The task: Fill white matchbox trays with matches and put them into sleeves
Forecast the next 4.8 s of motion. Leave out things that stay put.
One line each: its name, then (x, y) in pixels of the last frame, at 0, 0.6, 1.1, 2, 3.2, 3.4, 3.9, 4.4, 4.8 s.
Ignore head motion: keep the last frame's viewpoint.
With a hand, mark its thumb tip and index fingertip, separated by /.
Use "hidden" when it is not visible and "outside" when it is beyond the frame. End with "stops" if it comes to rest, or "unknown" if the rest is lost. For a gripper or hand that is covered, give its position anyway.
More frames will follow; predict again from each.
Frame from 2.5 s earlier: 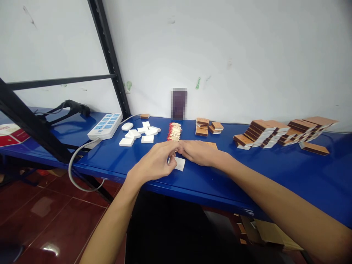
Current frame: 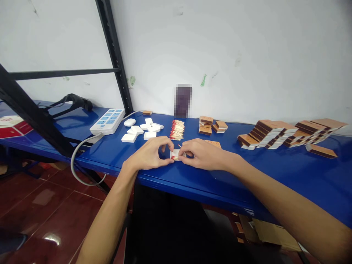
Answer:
left hand: (173, 160)/(172, 153) (173, 164)/(172, 155) (172, 156)/(171, 148) (171, 157)/(178, 154) (171, 136)/(167, 140) (168, 136)/(167, 139) (168, 138)/(169, 137) (170, 140)/(173, 139) (173, 137)/(172, 139)
right hand: (181, 157)/(182, 160) (183, 150)/(185, 151) (182, 147)/(185, 151) (180, 153)/(182, 156) (183, 139)/(183, 141) (183, 140)/(182, 143) (180, 143)/(181, 147) (174, 145)/(177, 141) (176, 143)/(176, 139)

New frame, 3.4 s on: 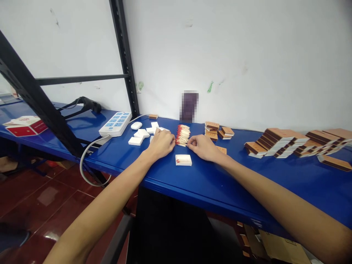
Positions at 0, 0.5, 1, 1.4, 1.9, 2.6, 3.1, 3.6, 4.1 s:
left hand: (174, 140)/(173, 143) (175, 142)/(175, 141) (176, 144)/(179, 143) (179, 141)/(178, 143) (179, 144)/(179, 145) (181, 149)/(179, 144) (179, 146)/(179, 144) stops
right hand: (189, 144)/(188, 147) (187, 148)/(187, 151) (180, 149)/(183, 145) (182, 148)/(182, 143) (184, 147)/(184, 147) stops

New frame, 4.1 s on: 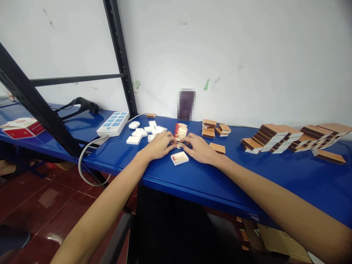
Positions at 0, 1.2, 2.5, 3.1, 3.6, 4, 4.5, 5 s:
left hand: (177, 145)/(176, 145) (173, 145)/(176, 144) (169, 149)/(174, 145) stops
right hand: (183, 145)/(179, 144) (189, 148)/(182, 146) (187, 147)/(179, 148) (183, 147)/(181, 148) (184, 148)/(181, 149) stops

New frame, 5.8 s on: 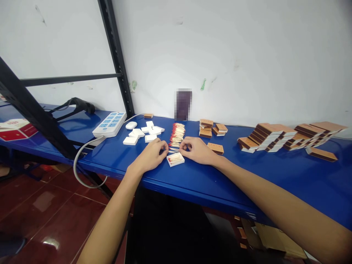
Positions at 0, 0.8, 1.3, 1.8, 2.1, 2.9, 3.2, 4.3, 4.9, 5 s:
left hand: (168, 150)/(168, 152) (169, 150)/(171, 148) (169, 150)/(172, 150) (169, 151)/(172, 147) (169, 150)/(172, 147) (170, 150)/(173, 149) (168, 150)/(172, 145) stops
right hand: (181, 150)/(181, 153) (180, 149)/(181, 152) (182, 146)/(180, 148) (183, 148)/(179, 149) (182, 147)/(178, 149) (183, 145)/(178, 146) stops

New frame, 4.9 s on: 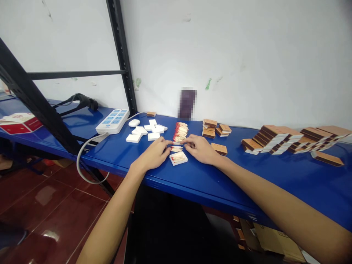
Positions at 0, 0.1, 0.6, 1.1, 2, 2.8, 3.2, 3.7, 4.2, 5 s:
small bunch of red-tipped matches: (177, 149) (177, 149) (177, 148) (176, 149) (177, 145) (179, 154) (179, 156) stops
left hand: (171, 147)/(174, 143) (171, 147)/(174, 143) (174, 149)/(176, 146) (175, 148)/(174, 149) (177, 146)/(171, 149) (177, 159)/(175, 156) (177, 162)/(177, 155) (177, 163)/(174, 156) (177, 163)/(178, 154) (171, 145)/(174, 145)
right hand: (187, 145)/(179, 144) (187, 145)/(179, 144) (184, 146)/(180, 146) (179, 148)/(178, 149) (179, 146)/(182, 148) (189, 159)/(188, 163) (186, 158)/(185, 162) (184, 159)/(184, 161) (182, 159)/(182, 161) (182, 143)/(180, 144)

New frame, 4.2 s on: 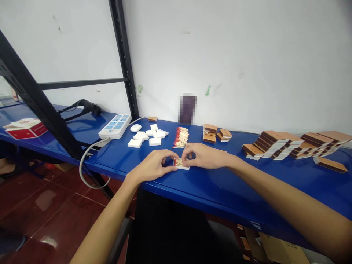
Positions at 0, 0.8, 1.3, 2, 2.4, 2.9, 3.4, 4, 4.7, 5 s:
left hand: (178, 168)/(180, 160) (172, 151)/(175, 150) (168, 156)/(176, 153) (169, 151)/(173, 151) (169, 152)/(171, 152) (170, 154)/(174, 151) (165, 153)/(177, 153) (165, 152)/(177, 153) (167, 153)/(177, 152) (169, 153)/(176, 150)
right hand: (183, 164)/(183, 166) (183, 148)/(181, 149) (182, 147)/(181, 148) (182, 149)/(181, 151) (183, 150)/(181, 153) (182, 151)/(181, 152) (183, 149)/(182, 152) (184, 151)/(180, 152) (182, 152)/(181, 154) (182, 153)/(181, 155)

